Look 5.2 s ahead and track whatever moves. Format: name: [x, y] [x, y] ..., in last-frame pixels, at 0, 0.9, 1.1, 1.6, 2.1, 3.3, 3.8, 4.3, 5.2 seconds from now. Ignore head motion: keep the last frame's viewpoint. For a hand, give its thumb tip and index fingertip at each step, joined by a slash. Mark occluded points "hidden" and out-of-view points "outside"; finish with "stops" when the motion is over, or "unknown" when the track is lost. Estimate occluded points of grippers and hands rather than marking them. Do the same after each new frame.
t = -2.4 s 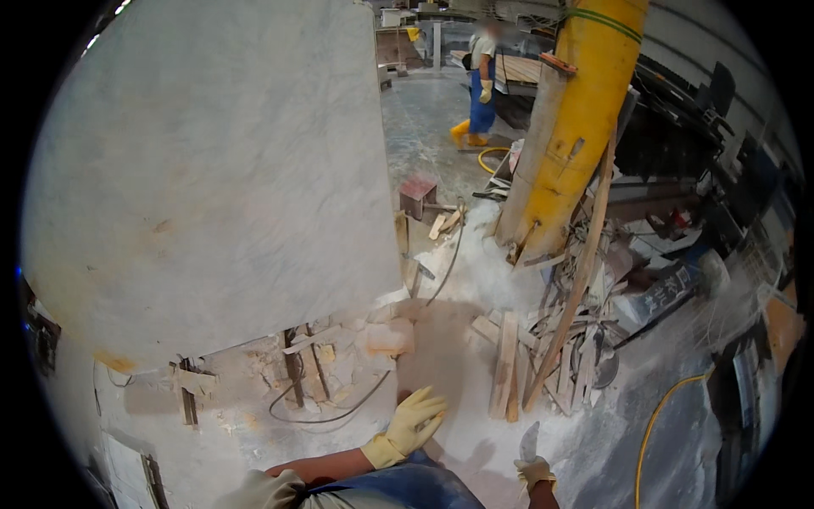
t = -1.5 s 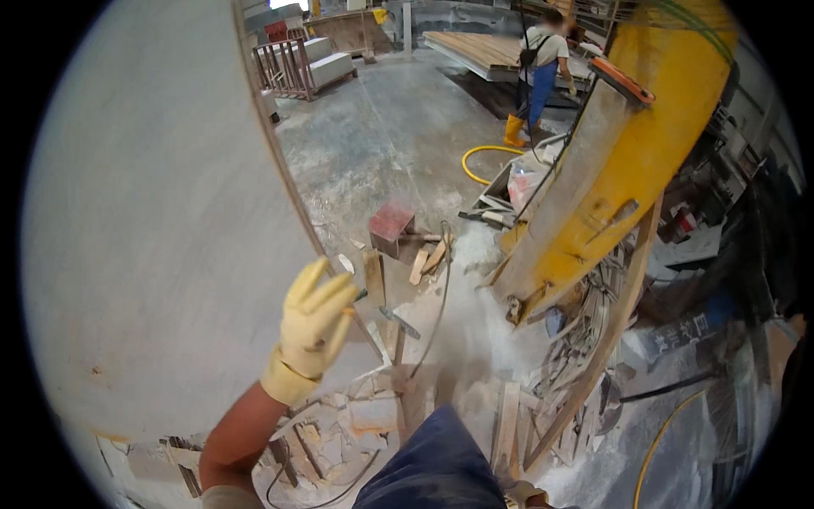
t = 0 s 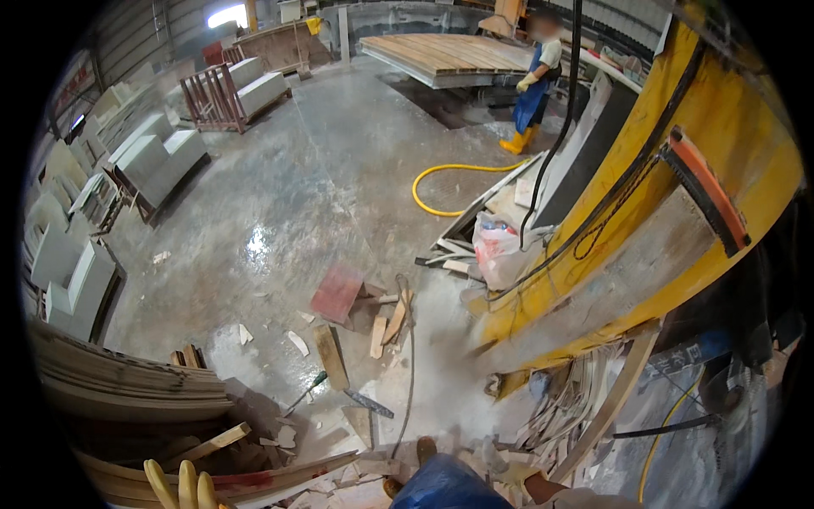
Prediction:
long pointed white stone shard: [491, 458] [478, 451] [473, 447] [479, 452] [473, 451] [469, 444] [465, 445] [458, 433] [482, 469]
left hand: [208, 492]/[192, 462] [209, 494]/[194, 467] [214, 490]/[200, 461] [216, 491]/[205, 464] [219, 492]/[206, 466] stops
right hand: [487, 481]/[503, 476] [479, 476]/[490, 461] [473, 477]/[486, 469] [481, 474]/[492, 464] [476, 473]/[482, 453] [472, 471]/[482, 452] [466, 465]/[476, 452] [457, 454]/[473, 444] [482, 500]/[494, 482]

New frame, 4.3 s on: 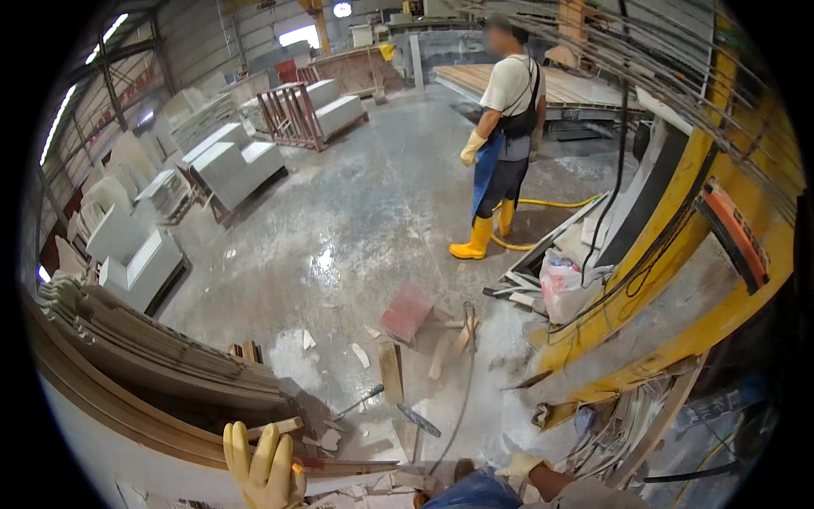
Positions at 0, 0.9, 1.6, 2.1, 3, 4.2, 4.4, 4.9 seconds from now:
long pointed white stone shard: [500, 456] [514, 493] outside hidden hidden hidden hidden hidden
left hand: [283, 462]/[276, 439] [292, 459]/[286, 438] outside/[391, 504] unknown
right hand: [495, 474]/[511, 468] outside/[521, 508] outside unknown

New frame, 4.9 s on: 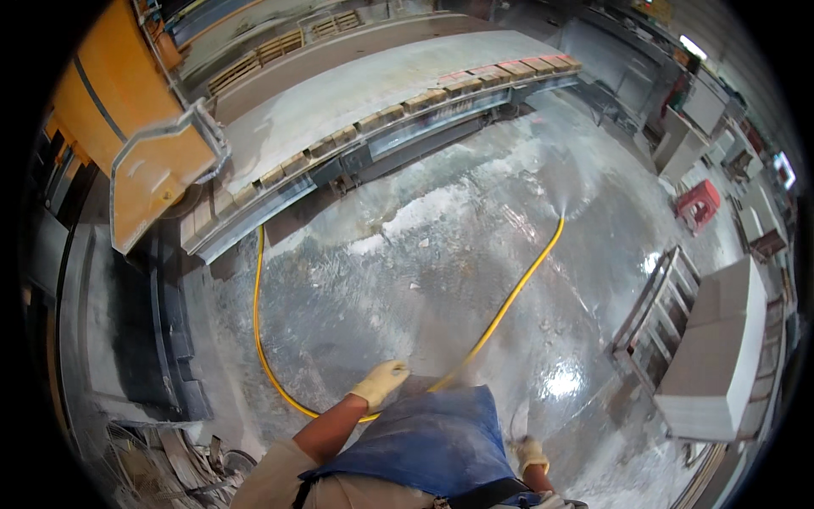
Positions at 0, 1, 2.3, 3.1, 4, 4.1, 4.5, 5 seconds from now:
long pointed white stone shard: [519, 424] [458, 140] [462, 102] [456, 100] [450, 105] [451, 106] [460, 107] [466, 105]
left hand: [410, 372]/[407, 364] [458, 137]/[465, 140] [443, 98]/[446, 103] [443, 97]/[445, 101] [429, 104]/[431, 109] [431, 105]/[433, 110] [440, 106]/[443, 109] [449, 105]/[450, 109]
right hand: [508, 443]/[522, 442] [470, 153]/[472, 146] [480, 83]/[474, 81] [462, 85]/[453, 84] [439, 89]/[429, 88] [440, 84]/[432, 86] [432, 84]/[424, 82] [430, 96]/[418, 87]

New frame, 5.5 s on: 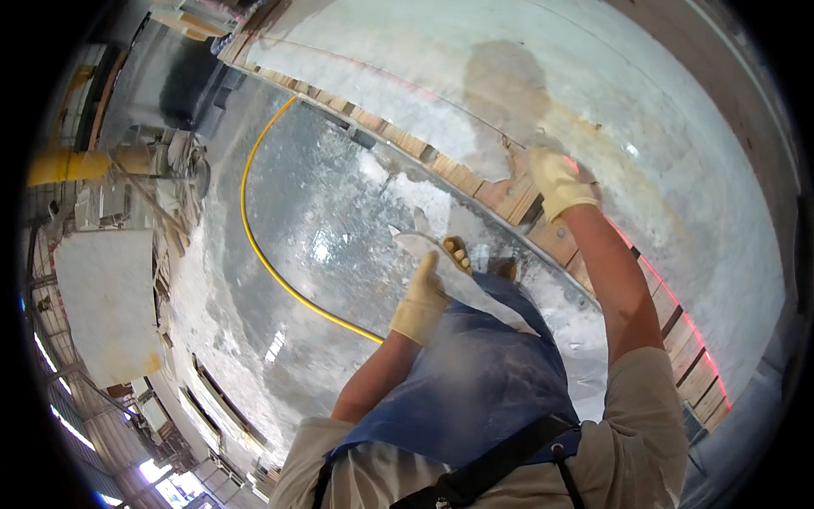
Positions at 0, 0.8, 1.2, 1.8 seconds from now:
long pointed white stone shard: [460, 284] [392, 214] [381, 249] [360, 232]
broad flat white stone fragment: [477, 155] [477, 155] [453, 155] [348, 232]
left hand: [431, 252]/[451, 244] [378, 222]/[413, 205] [340, 218]/[362, 203] [299, 211]/[334, 196]
right hand: [533, 161]/[541, 153] [385, 229]/[392, 211] [423, 192]/[441, 163] [440, 128]/[441, 109]

